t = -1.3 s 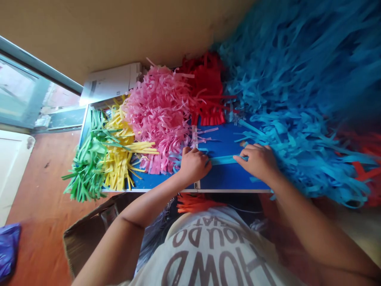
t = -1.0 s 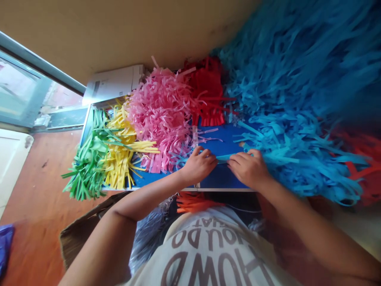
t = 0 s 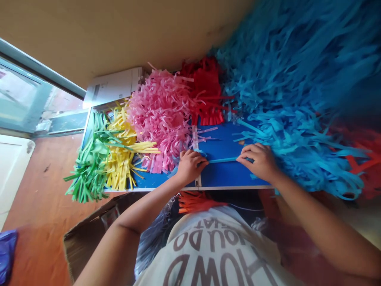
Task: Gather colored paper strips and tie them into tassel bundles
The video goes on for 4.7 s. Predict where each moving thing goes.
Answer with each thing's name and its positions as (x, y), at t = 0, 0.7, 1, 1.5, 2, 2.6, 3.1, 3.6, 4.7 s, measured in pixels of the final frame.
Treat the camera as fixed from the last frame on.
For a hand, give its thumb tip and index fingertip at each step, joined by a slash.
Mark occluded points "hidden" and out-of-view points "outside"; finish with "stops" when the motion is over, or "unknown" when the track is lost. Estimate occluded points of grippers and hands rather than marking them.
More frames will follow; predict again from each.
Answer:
left hand: (208, 161)/(206, 162) (206, 163)/(208, 159) (211, 165)/(217, 163) (211, 165)/(215, 164) (218, 161)/(218, 162) (208, 163)/(209, 162) (204, 166)/(206, 166) (206, 167)/(207, 166) (215, 168)/(212, 167)
right hand: (237, 157)/(239, 159) (238, 155)/(241, 156) (227, 163)/(224, 152) (227, 163)/(225, 166) (224, 160)/(225, 162) (232, 160)/(233, 162) (234, 163)/(238, 164) (229, 163)/(231, 164) (222, 163)/(220, 164)

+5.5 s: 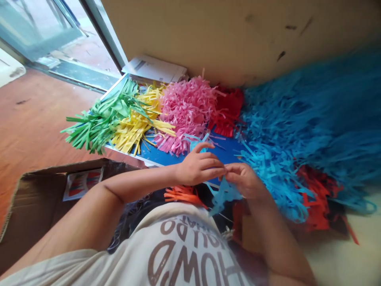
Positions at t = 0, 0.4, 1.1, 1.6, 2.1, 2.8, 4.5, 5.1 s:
blue fringed paper tassel: (221, 184) (209, 187) (202, 177) (196, 179) (199, 182) hidden (210, 203) (215, 205)
thin white string: (225, 218) (225, 218) (225, 218) (225, 218) (225, 218) (225, 218) hidden (235, 207)
left hand: (220, 173)/(226, 174) (223, 171)/(223, 171) (216, 155)/(210, 160) (219, 163)/(214, 168) (219, 172)/(219, 173) (219, 179)/(219, 181) (227, 200)/(222, 199) (237, 208)/(231, 207)
right hand: (228, 175)/(224, 179) (223, 171)/(225, 170) (243, 143)/(241, 142) (225, 168)/(225, 167) (224, 174)/(225, 173) (222, 184)/(223, 180) unknown

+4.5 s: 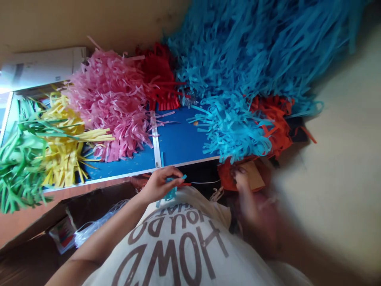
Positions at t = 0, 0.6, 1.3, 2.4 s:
blue fringed paper tassel: (171, 191) (172, 193) (154, 180) (159, 183)
thin white string: hidden (187, 184) (153, 158) (151, 166)
left hand: (186, 179)/(185, 179) (185, 187)/(189, 185) (148, 160)/(155, 160) (167, 167)/(159, 161)

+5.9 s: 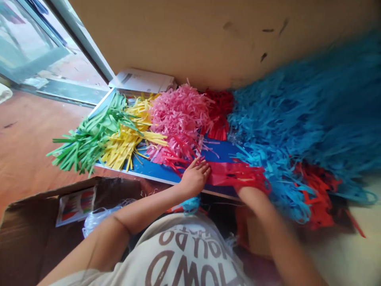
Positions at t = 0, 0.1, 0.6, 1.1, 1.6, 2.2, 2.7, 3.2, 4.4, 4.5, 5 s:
red fringed paper tassel: (221, 173) (221, 174) (215, 172) (214, 170) (213, 170) (214, 169) (214, 167) (214, 167) (215, 167) (216, 167) (216, 171)
left hand: (204, 176)/(211, 169) (207, 177)/(212, 171) (201, 179)/(207, 177) (205, 165)/(202, 169) (204, 166)/(202, 164) (207, 174)/(207, 173) (207, 169)/(206, 170) (206, 164)/(202, 167) (209, 169)/(208, 168) (208, 166)/(207, 168) (204, 169)/(204, 171)

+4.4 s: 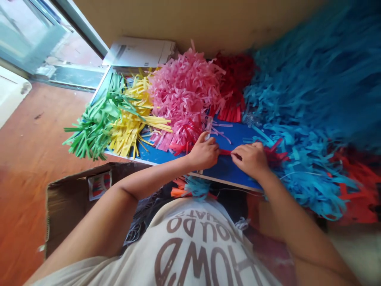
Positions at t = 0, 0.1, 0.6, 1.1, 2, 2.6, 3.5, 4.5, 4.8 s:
red fringed paper tassel: (225, 153) (226, 153) (226, 158) (226, 157) (221, 155) (226, 156) (224, 155) (225, 167) (222, 188)
left hand: (218, 155)/(217, 154) (217, 152)/(216, 154) (212, 155)/(213, 157) (215, 152)/(210, 154) (219, 156)/(216, 155) (222, 158)/(218, 156) (214, 152)/(210, 151) (218, 161)/(221, 162) (219, 177)/(219, 177)
right hand: (233, 153)/(232, 156) (231, 153)/(232, 155) (239, 160)/(238, 163) (241, 158)/(242, 161) (229, 164)/(229, 152) (230, 155)/(232, 160) (236, 155)/(237, 158) (228, 160)/(223, 163) (220, 179)/(223, 181)

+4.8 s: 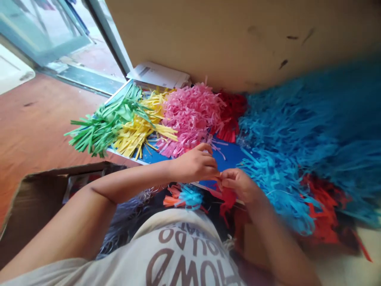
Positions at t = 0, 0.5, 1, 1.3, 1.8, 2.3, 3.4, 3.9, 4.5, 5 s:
red fringed paper tassel: (223, 188) (217, 197) (218, 189) (227, 173) (223, 167) (227, 174) (198, 191) (199, 186) (192, 181) (195, 183)
left hand: (221, 177)/(220, 179) (220, 178)/(222, 175) (222, 179)/(224, 180) (229, 177)/(227, 174) (230, 170)/(227, 167) (229, 176)/(229, 176) (217, 160)/(218, 169) (221, 173)/(220, 175) (221, 180)/(219, 180) (219, 181)/(218, 180)
right hand: (222, 179)/(222, 184) (225, 178)/(225, 181) (233, 173)/(229, 182) (234, 170)/(232, 178) (233, 169)/(234, 174) (235, 172)/(234, 176) (251, 149)/(249, 147) (224, 176)/(228, 173) (224, 181)/(225, 178) (224, 182)/(224, 178)

